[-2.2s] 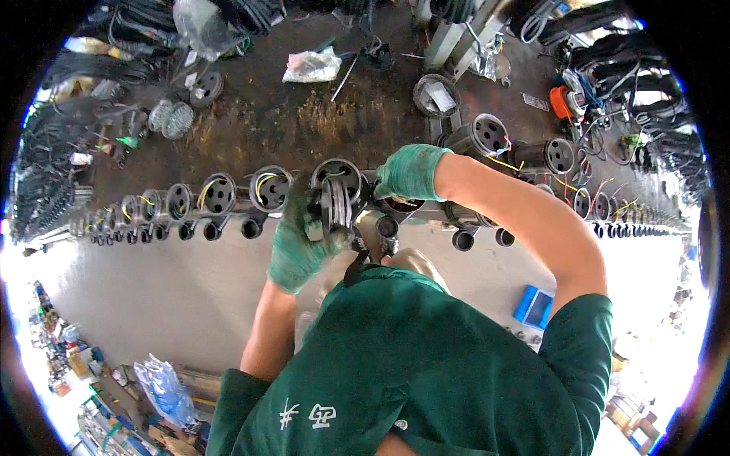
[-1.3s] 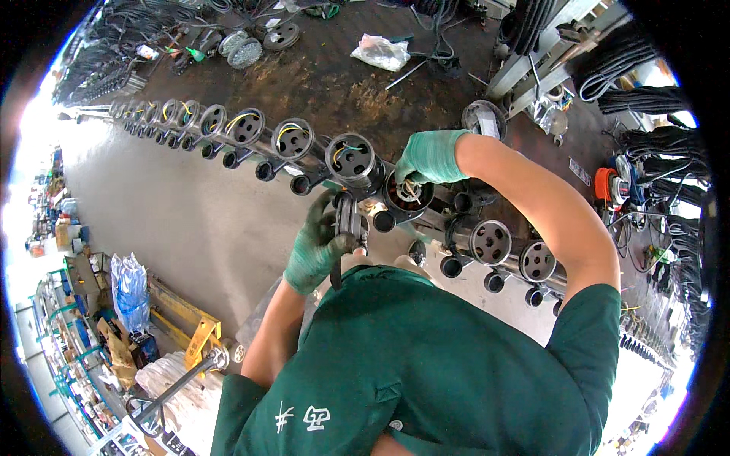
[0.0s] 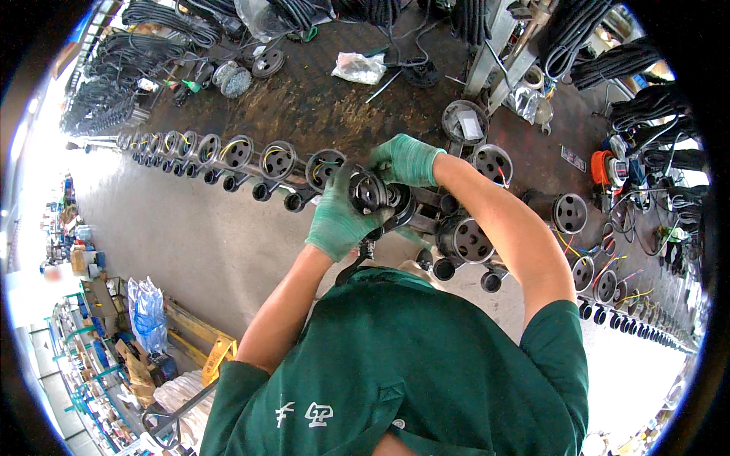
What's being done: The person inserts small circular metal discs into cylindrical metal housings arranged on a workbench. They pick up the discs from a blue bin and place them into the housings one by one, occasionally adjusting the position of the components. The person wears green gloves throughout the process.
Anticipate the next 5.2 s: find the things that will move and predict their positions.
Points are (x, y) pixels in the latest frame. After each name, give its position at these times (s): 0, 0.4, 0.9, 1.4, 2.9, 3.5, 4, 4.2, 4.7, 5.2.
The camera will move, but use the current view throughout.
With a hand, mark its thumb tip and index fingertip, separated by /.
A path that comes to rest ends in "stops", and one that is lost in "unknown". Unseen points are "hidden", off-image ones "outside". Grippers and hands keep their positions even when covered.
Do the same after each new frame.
round metal end cap with holes: (366, 192) (388, 188) (390, 192) (391, 194) (398, 198) (398, 198) (398, 198) (398, 198) (398, 198) hidden
round metal end cap with holes: (492, 164) (492, 164) (492, 164) (492, 164) (456, 150) (479, 159) (486, 161) (476, 158) (476, 156) (501, 160)
left hand: (388, 212)/(355, 160) (409, 211)/(372, 163) (402, 215)/(381, 166) (394, 223)/(382, 162) (448, 135)/(447, 113) (475, 137)/(479, 128) (484, 148)/(487, 128) (476, 135)/(475, 128) (475, 133)/(472, 128) (489, 184)/(500, 122)
right hand: (384, 178)/(366, 168) (405, 163)/(389, 150) (413, 182)/(404, 171) (427, 199)/(426, 181) (499, 177)/(499, 164) (496, 169)/(491, 153) (498, 171)/(494, 153) (491, 170)/(491, 151) (491, 168)/(492, 156) (497, 172)/(498, 146)

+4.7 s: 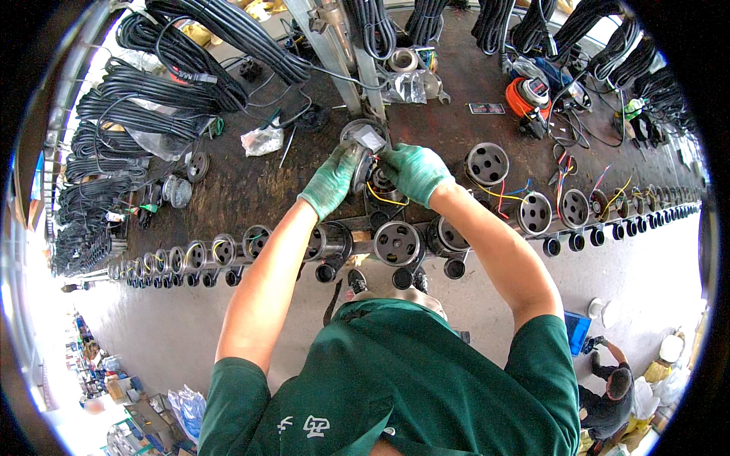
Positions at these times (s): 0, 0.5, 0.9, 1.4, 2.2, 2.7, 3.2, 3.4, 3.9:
round metal end cap with holes: (362, 171) (379, 162) (390, 162) (404, 152) (392, 155) (388, 155) (388, 161) (384, 168) (382, 170)
left hand: (355, 150)/(361, 144) (391, 186)/(372, 127) (400, 187)/(388, 119) (385, 215)/(394, 197) (360, 172)/(362, 160) (362, 170)/(362, 160) (375, 187)/(371, 155) (359, 191)/(355, 159) (383, 200)/(372, 141)
right hand: (387, 171)/(386, 159) (395, 171)/(384, 148) (413, 183)/(400, 165) (419, 180)/(417, 161) (415, 180)/(408, 162) (408, 181)/(402, 157) (412, 180)/(404, 166) (408, 188)/(402, 176) (410, 188)/(403, 177)

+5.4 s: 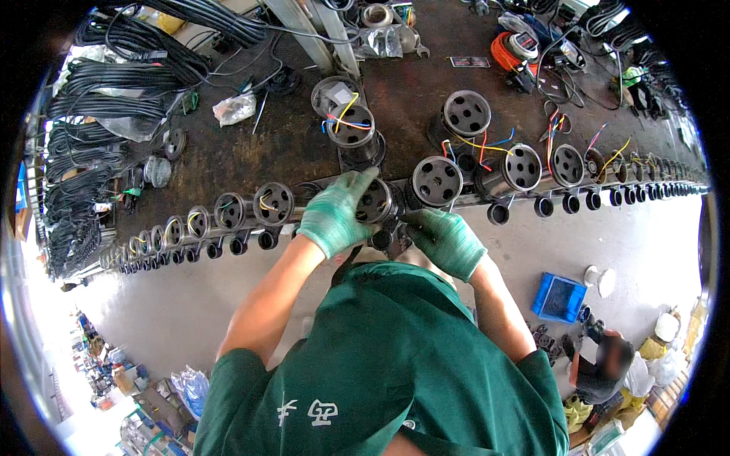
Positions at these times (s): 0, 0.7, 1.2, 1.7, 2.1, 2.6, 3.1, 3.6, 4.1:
round metal end cap with holes: (371, 201) (317, 216) (357, 213) (398, 198) (400, 189) (376, 194) (373, 198) stops
left hand: (375, 232)/(369, 169) (346, 244)/(301, 180) (355, 249)/(342, 167) (376, 228)/(373, 209) (365, 217)/(365, 206) (364, 218)/(364, 207) (365, 223)/(363, 208) (372, 235)/(356, 181) (382, 227)/(397, 172)
right hand: (414, 237)/(404, 220) (377, 204)/(371, 179) (395, 247)/(386, 229) (413, 232)/(411, 215) (409, 225)/(409, 211) (396, 225)/(397, 209) (396, 228)/(391, 213) (401, 227)/(396, 215) (418, 235)/(414, 216)

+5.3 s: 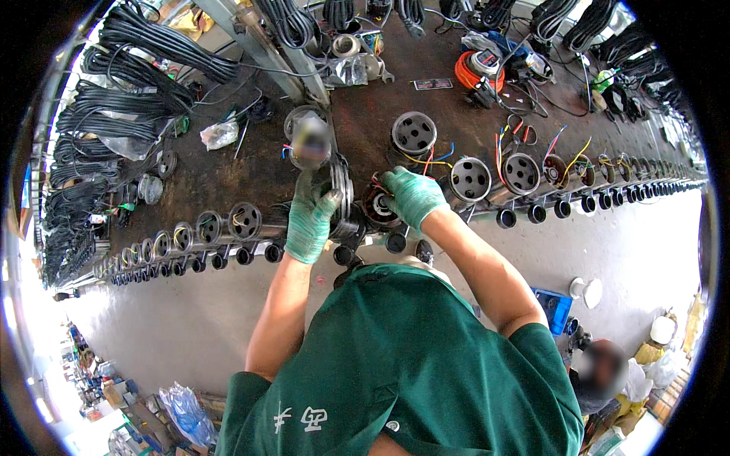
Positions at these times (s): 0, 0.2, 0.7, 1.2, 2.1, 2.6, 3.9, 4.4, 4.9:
round metal end cap with holes: (340, 189) (340, 190) (346, 185) (354, 187) (377, 193) (388, 201) (381, 200) stops
left hand: (338, 191)/(321, 162) (338, 194)/(320, 164) (340, 174)/(342, 159) (351, 178)/(352, 158) (384, 213)/(370, 156) (391, 227)/(384, 168) (368, 188)/(369, 180) (363, 188)/(375, 166) (362, 184)/(369, 159)
right hand: (396, 196)/(391, 183) (393, 192)/(391, 178) (384, 190)/(380, 175) (381, 192)/(373, 177) (393, 189)/(385, 169) (399, 215)/(397, 203) (394, 198)/(397, 182) stops

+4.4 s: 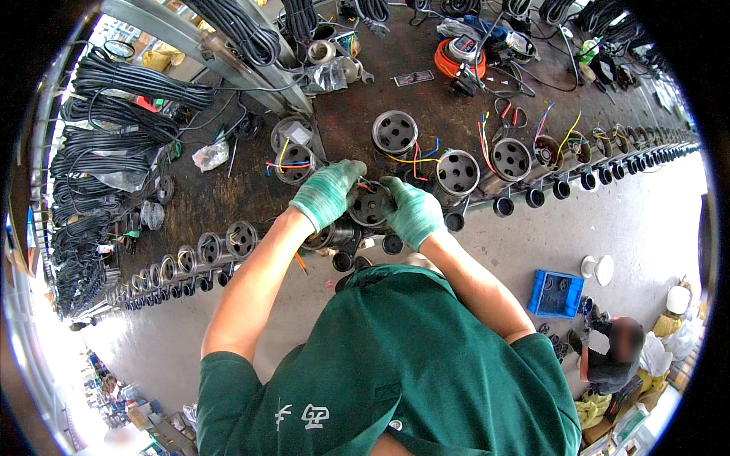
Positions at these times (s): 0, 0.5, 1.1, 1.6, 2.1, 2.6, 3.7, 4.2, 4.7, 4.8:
round metal end cap with holes: (395, 132) (395, 132) (395, 132) (395, 132) (400, 133) (338, 138) (340, 149) (349, 130) (360, 129) (363, 128)
left hand: (352, 193)/(361, 170) (350, 190)/(354, 165) (360, 192)/(356, 189) (367, 195)/(360, 186) (404, 155)/(410, 113) (341, 135)/(335, 114) (311, 134)/(334, 123) (336, 117)/(343, 103) (361, 127)/(348, 102) (376, 134)/(350, 103)
right hand: (384, 200)/(387, 186) (386, 200)/(388, 187) (386, 198)/(389, 184) (386, 205)/(393, 185) (467, 160)/(455, 139) (436, 140)/(412, 134) (405, 123)/(398, 120) (385, 128)/(381, 121) stops

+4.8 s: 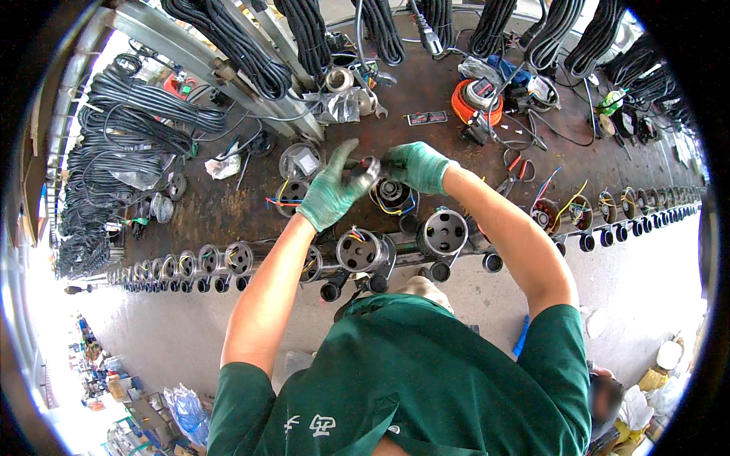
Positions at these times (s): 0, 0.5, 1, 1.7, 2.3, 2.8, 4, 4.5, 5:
round metal end cap with holes: (363, 174) (396, 176) (414, 168) (410, 170) (414, 175) (408, 178) (390, 180) (395, 186) (394, 185)
left hand: (373, 184)/(354, 146) (408, 204)/(389, 133) (400, 224)/(404, 201) (385, 198)/(375, 198) (389, 189)/(376, 189) (391, 193)/(382, 189) (390, 207)/(386, 159) (402, 212)/(408, 162) (393, 208)/(404, 167)
right hand: (390, 174)/(380, 163) (429, 191)/(410, 179) (433, 198)/(427, 181) (428, 200)/(423, 182) (430, 198)/(424, 178) (429, 203)/(419, 183) (412, 196)/(405, 190) (419, 205)/(407, 189) (480, 243)/(473, 231)

